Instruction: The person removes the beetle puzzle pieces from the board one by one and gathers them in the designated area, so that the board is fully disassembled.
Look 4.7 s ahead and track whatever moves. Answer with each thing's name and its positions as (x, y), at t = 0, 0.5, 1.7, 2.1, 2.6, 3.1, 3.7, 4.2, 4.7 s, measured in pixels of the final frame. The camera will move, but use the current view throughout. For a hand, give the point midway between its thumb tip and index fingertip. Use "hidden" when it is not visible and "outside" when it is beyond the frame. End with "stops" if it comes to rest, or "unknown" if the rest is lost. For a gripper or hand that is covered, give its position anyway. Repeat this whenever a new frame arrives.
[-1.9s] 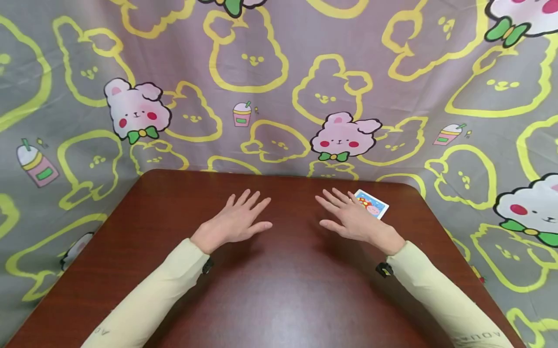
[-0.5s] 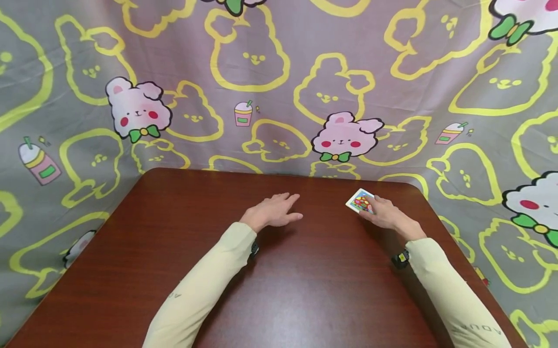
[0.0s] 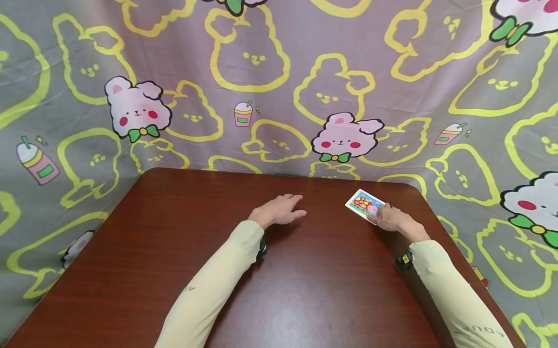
beetle puzzle board: (366, 206) (356, 212) (324, 224) (319, 224) (308, 231) (297, 233) (295, 235) stops
blue and red puzzle piece: (361, 195) (349, 200) (315, 213) (308, 215) (297, 220) (287, 223) (284, 225) stops
blue edge puzzle piece: (370, 199) (359, 203) (324, 215) (319, 216) (308, 221) (297, 224) (295, 224) (294, 225) hidden
blue corner puzzle piece: hidden hidden (333, 217) (328, 217) (317, 222) (306, 223) hidden hidden hidden
left hand: (303, 205) (307, 204) (312, 217) (306, 221) (293, 229) (283, 233) stops
right hand: (375, 217) (365, 220) (334, 228) (330, 225) (319, 232) (308, 233) (300, 230) (290, 217) (284, 222)

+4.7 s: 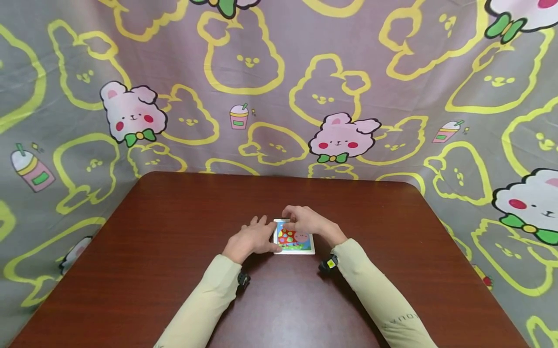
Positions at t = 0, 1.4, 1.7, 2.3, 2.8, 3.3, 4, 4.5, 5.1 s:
blue and red puzzle piece: (282, 226) (282, 226) (282, 226) (281, 228) (281, 227) (284, 224) (308, 222) (326, 225) (335, 226)
right hand: (283, 223) (282, 232) (282, 232) (282, 230) (280, 226) (282, 222) (309, 221) (327, 223) (337, 224)

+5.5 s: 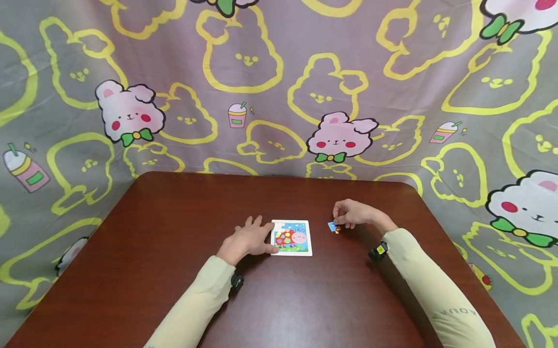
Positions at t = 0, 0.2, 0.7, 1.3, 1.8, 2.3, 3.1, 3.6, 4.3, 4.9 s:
right hand: (336, 222) (335, 223) (317, 215) (297, 215) (290, 224) (290, 227) stops

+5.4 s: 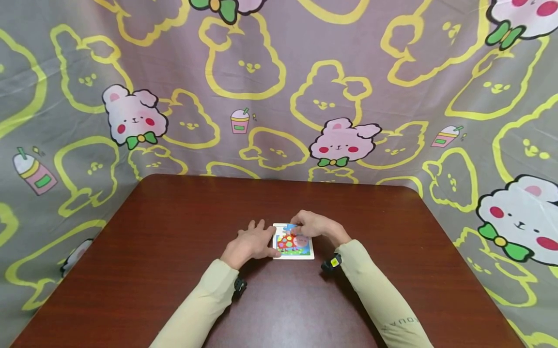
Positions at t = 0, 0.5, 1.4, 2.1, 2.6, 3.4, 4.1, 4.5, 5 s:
blue edge puzzle piece: (290, 228) (296, 223) (318, 217) (337, 218) (348, 222) (352, 227) stops
right hand: (291, 234) (295, 229) (318, 221) (337, 220) (349, 225) (353, 228) (343, 225) (323, 225) (309, 225)

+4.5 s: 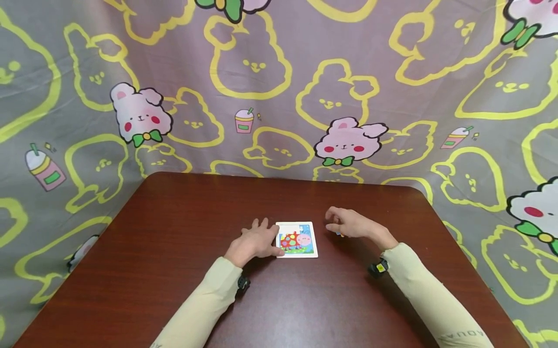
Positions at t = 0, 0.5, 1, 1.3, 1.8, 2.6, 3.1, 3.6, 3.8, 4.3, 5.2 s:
blue corner puzzle piece: (305, 229) (305, 229) (305, 229) (305, 229) (305, 229) (305, 228) (306, 227) (308, 224) (315, 223) (337, 223) (371, 228)
right hand: (327, 226) (313, 225) (306, 231) (306, 234) (305, 235) (305, 231) (304, 229) (307, 224) (314, 222) (337, 224) (373, 228)

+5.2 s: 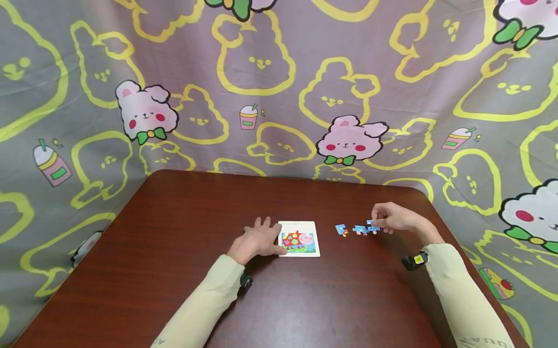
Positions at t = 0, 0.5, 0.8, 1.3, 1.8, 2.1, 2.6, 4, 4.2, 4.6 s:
blue corner puzzle piece: (373, 225) (379, 231) stops
right hand: (375, 225) (379, 230) (381, 231) (382, 231) (385, 223) (373, 215) (343, 214) (291, 230) (290, 235) (289, 237)

